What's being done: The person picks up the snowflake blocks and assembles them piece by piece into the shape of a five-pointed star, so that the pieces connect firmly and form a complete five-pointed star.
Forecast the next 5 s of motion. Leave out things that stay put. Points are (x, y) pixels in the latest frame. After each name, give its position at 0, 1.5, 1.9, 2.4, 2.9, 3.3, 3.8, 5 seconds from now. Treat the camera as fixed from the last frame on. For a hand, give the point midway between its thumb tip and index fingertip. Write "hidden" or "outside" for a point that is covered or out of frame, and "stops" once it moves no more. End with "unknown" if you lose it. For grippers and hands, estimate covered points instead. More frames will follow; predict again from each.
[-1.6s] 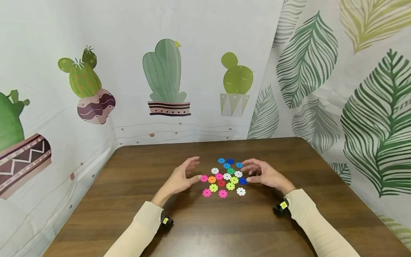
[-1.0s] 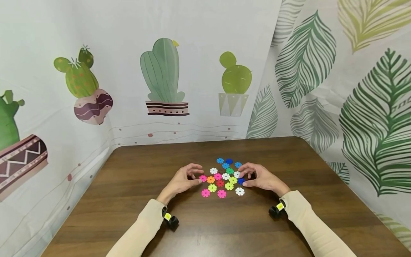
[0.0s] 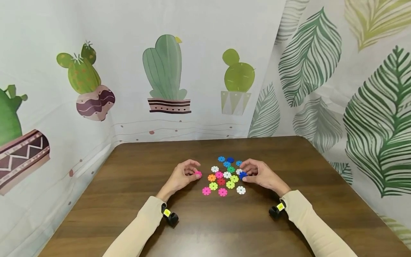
pink snowflake block: (198, 174) (217, 156) (217, 158) (217, 156) (210, 146) (201, 135) (207, 137) (218, 149)
dark blue snowflake block: (243, 174) (225, 152) (222, 155) (221, 154) (215, 139) (203, 127) (208, 128) (223, 141)
white snowflake block: (239, 172) (239, 172) (239, 172) (239, 172) (239, 172) (240, 171) (234, 154) (225, 147)
left hand: (200, 172) (217, 147) (216, 150) (214, 150) (207, 140) (198, 131) (204, 134) (218, 146)
right hand: (242, 174) (225, 152) (224, 156) (224, 154) (229, 154) (240, 171) (235, 154) (227, 149)

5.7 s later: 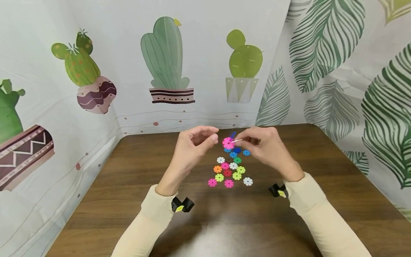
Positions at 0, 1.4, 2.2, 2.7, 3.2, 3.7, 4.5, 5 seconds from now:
pink snowflake block: (228, 143) (268, 172) stops
dark blue snowflake block: (233, 135) hidden hidden (271, 164) stops
white snowflake block: (237, 141) hidden hidden (275, 167) stops
neon yellow snowflake block: (241, 170) (238, 171) (227, 142) (222, 137) (221, 136) (221, 136) (219, 137) (222, 144)
white snowflake block: (233, 166) (233, 166) (233, 166) (233, 166) (237, 167) (238, 168) (233, 141) (231, 143)
left hand: (219, 135) (213, 130) (227, 144) (222, 138) (221, 138) (221, 138) (219, 137) (222, 144)
right hand: (238, 144) (242, 171) (230, 146) (231, 167) (237, 168) (238, 168) (236, 141) (234, 145)

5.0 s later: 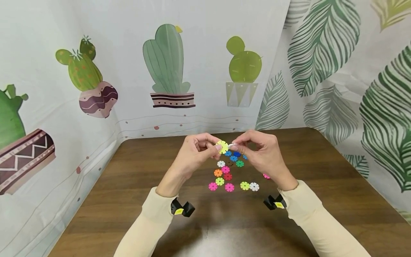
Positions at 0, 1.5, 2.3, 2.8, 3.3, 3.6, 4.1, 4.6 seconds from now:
neon yellow snowflake block: (222, 147) (214, 139) (214, 140) (220, 144) (224, 148) (234, 144) (262, 160) (262, 162)
white snowflake block: (231, 146) (222, 133) (222, 133) (227, 137) (230, 140) (239, 137) (254, 149) (266, 158)
green snowflake block: (240, 163) (239, 167) (232, 143) (229, 145) (229, 148) (239, 142) (267, 159) (268, 160)
left hand: (223, 147) (213, 140) (213, 140) (217, 145) (222, 149) (225, 151) (216, 181) (214, 187)
right hand: (234, 148) (240, 165) (234, 144) (232, 148) (232, 149) (242, 143) (268, 160) (238, 172)

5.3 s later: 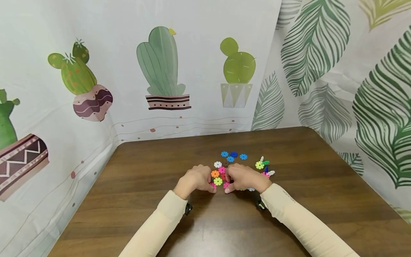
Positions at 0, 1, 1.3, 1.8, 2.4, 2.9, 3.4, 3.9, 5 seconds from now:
pink snowflake block: (213, 186) (211, 155) (211, 143) (218, 147) (219, 147) (209, 141) (211, 142) (215, 145) (245, 153)
pink snowflake block: (227, 186) (231, 147) (232, 138) (226, 145) (228, 147) (218, 138) (216, 135) (221, 139) (249, 148)
neon yellow snowflake block: (242, 186) (242, 186) (242, 186) (242, 186) (242, 186) (242, 186) (239, 179) (226, 147) (251, 152)
left hand: (212, 190) (214, 159) (213, 142) (220, 147) (220, 147) (211, 140) (210, 141) (213, 146) (218, 146)
right hand: (229, 189) (232, 148) (236, 140) (230, 149) (228, 150) (242, 184) (239, 178) (229, 149) (251, 153)

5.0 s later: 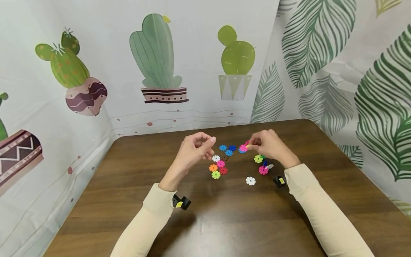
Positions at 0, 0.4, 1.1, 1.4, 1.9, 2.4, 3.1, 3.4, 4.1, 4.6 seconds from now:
pink snowflake block: (244, 148) (255, 156) hidden hidden hidden (253, 156) stops
pink snowflake block: (247, 143) (251, 145) (260, 151) stops
neon yellow snowflake block: (250, 146) (261, 156) hidden hidden hidden (261, 156) stops
orange snowflake block: (213, 168) (213, 168) (214, 168) (213, 169) (215, 156) (207, 129) (214, 133) (213, 132) (213, 132) (200, 124)
white snowflake block: (250, 181) (250, 181) (245, 176) (238, 172) (233, 154) (227, 128) (223, 131) (223, 130) (219, 129) (209, 121)
left hand: (215, 141) (212, 142) (215, 169) (215, 170) (216, 156) (208, 125) (213, 130) (214, 131) (212, 129) (200, 121)
right hand: (250, 147) (257, 152) (245, 178) (238, 173) (233, 153) (230, 124) (226, 130) (226, 131) (222, 134) (218, 163)

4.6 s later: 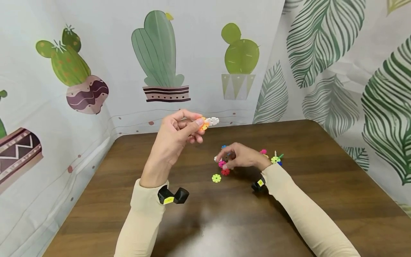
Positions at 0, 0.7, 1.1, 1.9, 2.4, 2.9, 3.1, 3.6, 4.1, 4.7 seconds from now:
orange snowflake block: (204, 124) (203, 123) (205, 127) (215, 136) (217, 136) (249, 149) (254, 160) (256, 163) stops
white snowflake block: (213, 121) (212, 120) (212, 120) (223, 128) (224, 128) (251, 143) (254, 153) (257, 156) (256, 157) hidden
neon yellow snowflake block: (216, 178) (219, 176) (222, 142) (224, 135) (225, 134) (253, 146) (257, 156) (260, 159) (260, 160) hidden
left hand: (203, 121) (203, 120) (204, 123) (214, 134) (216, 133) (211, 128) (210, 128) (211, 129) (219, 148) (224, 170)
right hand: (220, 164) (218, 177) (223, 144) (226, 140) (228, 139) (255, 148) (259, 157) (260, 156) (245, 147) (244, 151)

